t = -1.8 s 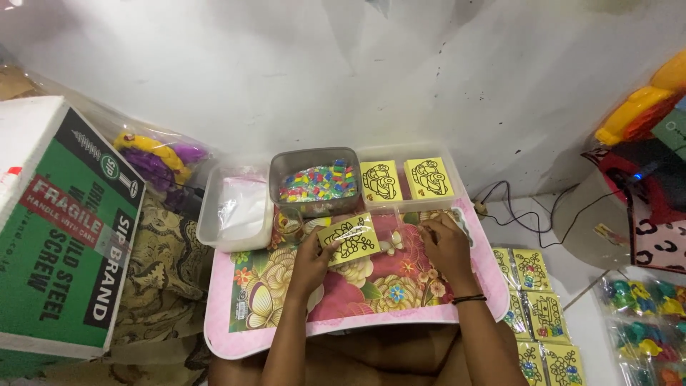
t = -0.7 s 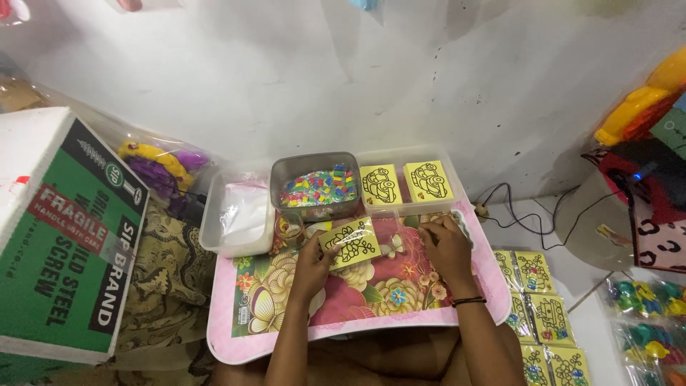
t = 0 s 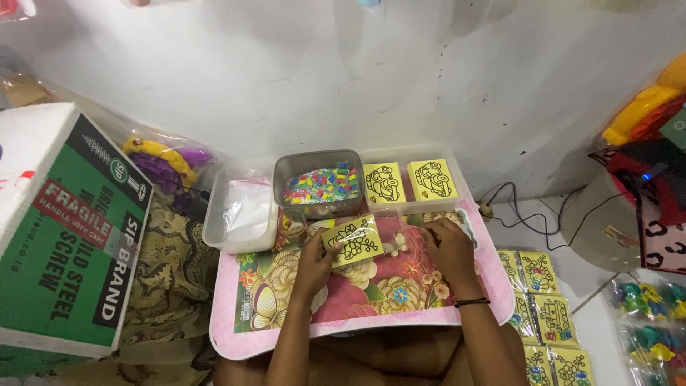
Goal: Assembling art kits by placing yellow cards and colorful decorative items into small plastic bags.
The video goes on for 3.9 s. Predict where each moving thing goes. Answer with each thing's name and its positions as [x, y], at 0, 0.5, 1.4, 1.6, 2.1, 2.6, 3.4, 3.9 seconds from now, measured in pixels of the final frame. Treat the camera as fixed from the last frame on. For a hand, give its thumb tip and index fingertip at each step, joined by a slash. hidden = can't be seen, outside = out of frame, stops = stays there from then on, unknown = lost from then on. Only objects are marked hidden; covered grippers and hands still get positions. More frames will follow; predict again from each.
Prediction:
right hand: [424, 231]/[423, 229] [429, 234]/[430, 219] [435, 226]/[435, 216] [437, 226]/[435, 218] [432, 227]/[432, 220] [433, 227]/[432, 221] [432, 228]/[435, 213] [430, 230]/[435, 209]

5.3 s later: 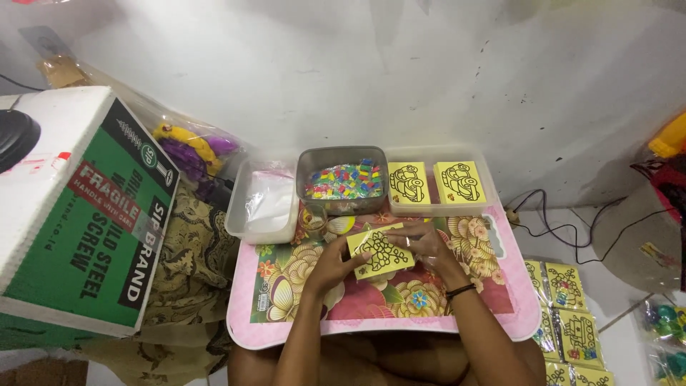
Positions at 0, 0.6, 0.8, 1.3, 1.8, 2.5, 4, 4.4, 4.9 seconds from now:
left hand: [370, 258]/[369, 240] [362, 246]/[364, 241] stops
right hand: [390, 242]/[384, 235] [392, 243]/[392, 236] [391, 242]/[391, 234] [392, 246]/[382, 237] [396, 244]/[386, 238] [400, 241]/[387, 233] [398, 251]/[384, 237] [398, 252]/[384, 239] [428, 224]/[402, 228]

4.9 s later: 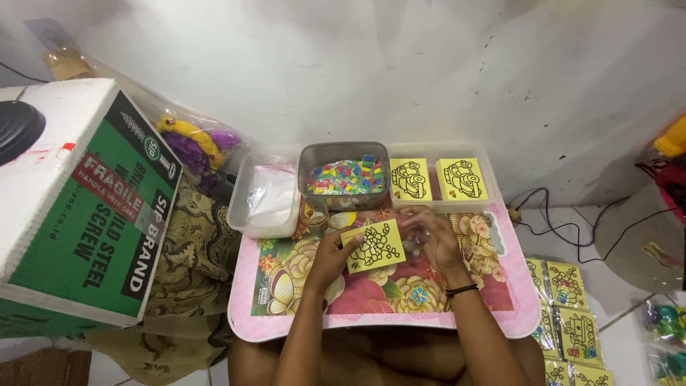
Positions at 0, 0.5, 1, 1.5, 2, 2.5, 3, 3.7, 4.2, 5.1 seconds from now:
thin wooden stick: [403, 231] [411, 224] hidden hidden hidden hidden hidden hidden [386, 227] [386, 227]
right hand: [429, 219]/[404, 223] [420, 219]/[412, 226] [435, 214]/[435, 214] [433, 209]/[422, 219] [428, 214]/[418, 224] [421, 224]/[392, 234] [419, 221]/[410, 243] [424, 221]/[390, 221] [405, 236]/[373, 231] [402, 238]/[377, 235]

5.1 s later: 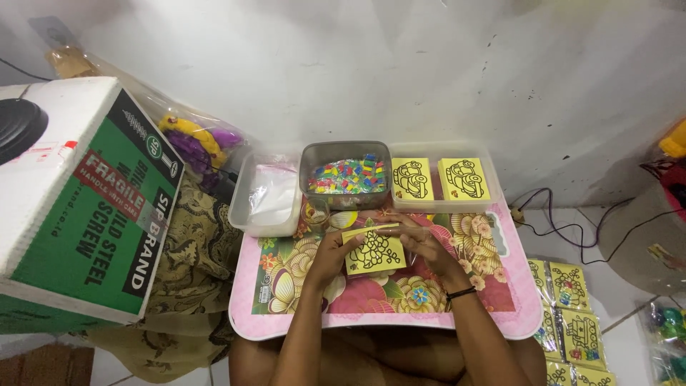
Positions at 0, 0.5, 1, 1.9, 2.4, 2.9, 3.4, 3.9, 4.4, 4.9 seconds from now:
right hand: [402, 237]/[378, 234] [398, 239]/[376, 231] [398, 239]/[376, 233] [397, 238]/[376, 232] [408, 229]/[391, 217] [415, 224]/[394, 220] [415, 222]/[397, 220] [418, 214]/[403, 213] [401, 234]/[406, 259] [404, 237]/[384, 239]

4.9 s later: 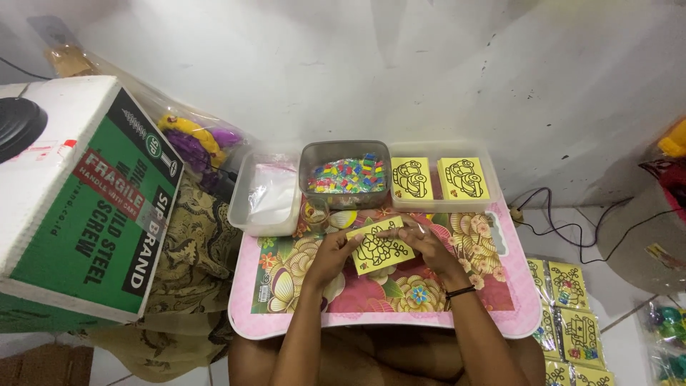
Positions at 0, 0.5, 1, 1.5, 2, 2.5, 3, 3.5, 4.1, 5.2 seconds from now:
right hand: [403, 237]/[383, 238] [402, 237]/[382, 236] [415, 232]/[395, 226] [408, 237]/[384, 231] [427, 212]/[405, 212] [429, 212]/[409, 207] [418, 216]/[404, 208] [416, 221]/[392, 220] [429, 219]/[399, 223] [408, 236]/[376, 233]

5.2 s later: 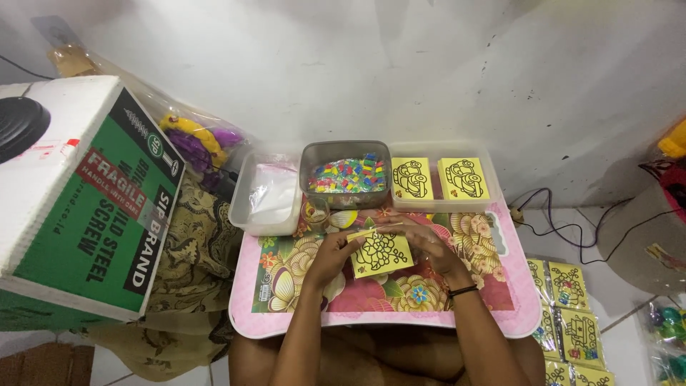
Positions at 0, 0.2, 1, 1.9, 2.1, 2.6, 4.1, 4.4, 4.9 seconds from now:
yellow flower card in clear plastic bag: [381, 251] [380, 251] [380, 250] [379, 245] [380, 244] [369, 227] [382, 229] stops
left hand: [363, 241]/[368, 245] [362, 240]/[368, 245] [364, 240]/[367, 248] [357, 235]/[362, 241] [360, 241]/[365, 238] [348, 228]/[351, 225] [375, 246]/[374, 226] [375, 246]/[375, 228] [374, 241]/[369, 220]
right hand: [409, 235]/[377, 232] [408, 233]/[378, 231] [404, 232]/[379, 232] [410, 227]/[390, 227] [411, 225]/[390, 224] [421, 218]/[404, 211] [392, 236]/[410, 178] [383, 235]/[406, 180] [384, 244]/[397, 190]

